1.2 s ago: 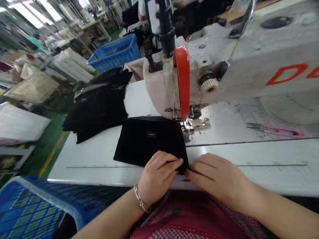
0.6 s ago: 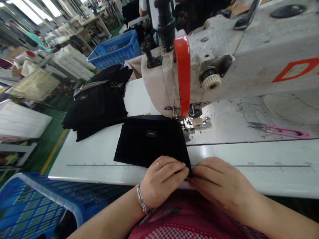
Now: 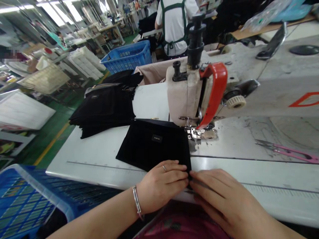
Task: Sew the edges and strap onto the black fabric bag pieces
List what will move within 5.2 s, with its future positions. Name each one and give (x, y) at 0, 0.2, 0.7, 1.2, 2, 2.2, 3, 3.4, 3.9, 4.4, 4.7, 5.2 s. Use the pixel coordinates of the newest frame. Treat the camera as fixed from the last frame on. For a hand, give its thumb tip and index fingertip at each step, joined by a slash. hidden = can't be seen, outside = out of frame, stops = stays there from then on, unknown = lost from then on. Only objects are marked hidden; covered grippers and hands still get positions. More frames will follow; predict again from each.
black fabric bag piece with strap: (156, 146) (156, 143) (156, 129) (156, 128) (156, 128) (156, 127) (154, 114) (153, 112) (150, 138) (168, 182) (169, 179) (166, 176)
left hand: (184, 187)/(192, 185) (185, 182)/(191, 180) (182, 158)/(186, 159) (182, 158)/(188, 159) (183, 158)/(188, 159) (182, 156)/(187, 156) unknown
right hand: (203, 196)/(189, 185) (201, 193)/(189, 183) (197, 169)/(186, 161) (199, 165)/(191, 162) (199, 169)/(189, 161) (197, 168)/(187, 158) (193, 146)/(189, 138) (202, 141)/(200, 138) (201, 138)/(203, 137) (195, 156)/(191, 152) (199, 156)/(188, 152) (192, 159)/(188, 154)

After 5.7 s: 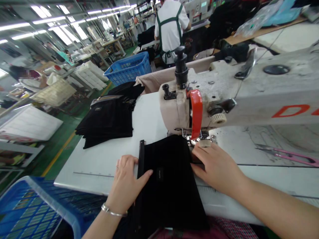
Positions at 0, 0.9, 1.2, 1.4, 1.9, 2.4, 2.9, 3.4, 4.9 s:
black fabric bag piece with strap: (168, 177) (165, 177) (165, 173) (164, 172) (165, 175) (166, 175) (167, 176) (166, 161) (163, 119)
left hand: (149, 168)/(140, 161) outside/(187, 226) (129, 206)/(121, 189) (130, 202)/(123, 186) outside outside outside (189, 214)/(199, 198) (180, 144)/(185, 144)
right hand: (192, 162)/(195, 160) outside (187, 235)/(191, 238) (191, 232)/outside outside outside outside (204, 226)/(192, 218) (194, 157)/(187, 147)

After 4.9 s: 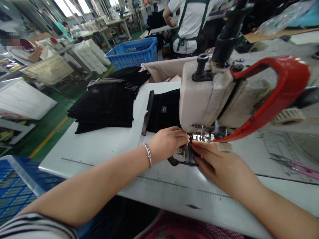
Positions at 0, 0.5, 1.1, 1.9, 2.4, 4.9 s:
black fabric bag piece with strap: (168, 112) (169, 108) (161, 129) (155, 169) (158, 162) hidden
left hand: (184, 142)/(190, 143) (184, 137)/(188, 140) (176, 154)/(172, 152) (189, 171)/(194, 160) (193, 216)/(197, 185) unknown
right hand: (199, 159)/(192, 147) (198, 156)/(192, 150) (209, 154)/(211, 152) (202, 170)/(193, 165) (210, 189)/(217, 202) unknown

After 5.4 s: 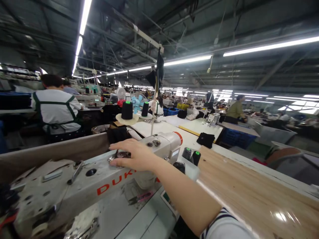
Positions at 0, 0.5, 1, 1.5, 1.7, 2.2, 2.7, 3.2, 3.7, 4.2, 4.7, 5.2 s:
right hand: (112, 164)/(113, 150) (116, 156)/(115, 155) outside outside outside outside outside outside outside outside outside outside

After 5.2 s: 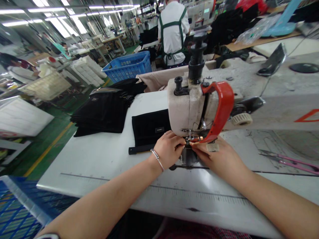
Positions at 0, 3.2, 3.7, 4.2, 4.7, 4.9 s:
black fabric bag piece with strap: (100, 110) (102, 113) (108, 163) (114, 169) outside outside
left hand: (182, 144)/(185, 145) (107, 116)/(105, 114) (121, 141)/(127, 137) (153, 180)/(151, 170) (129, 228)/(137, 206) outside/(129, 213)
right hand: (195, 149)/(190, 146) (185, 173)/(182, 165) (184, 174)/(178, 169) (176, 191)/(171, 177) (183, 231)/(182, 220) outside

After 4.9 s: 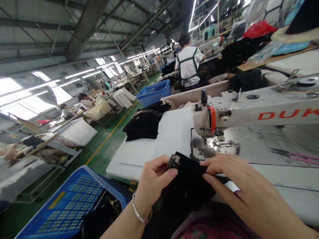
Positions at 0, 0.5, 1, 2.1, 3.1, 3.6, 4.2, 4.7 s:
black fabric bag piece with strap: (183, 186) (183, 194) (183, 194) (164, 195) (183, 153) (186, 158) (184, 155) (184, 153)
left hand: (177, 171)/(177, 164) (182, 176)/(182, 178) (182, 177)/(181, 176) (181, 167)/(182, 165) unknown
right hand: (208, 178)/(206, 174) (199, 181)/(193, 171) (200, 181)/(193, 181) (197, 190)/(186, 196) (208, 155)/(200, 151) (216, 162)/(206, 155) (214, 161)/(205, 154) (233, 166)/(214, 158)

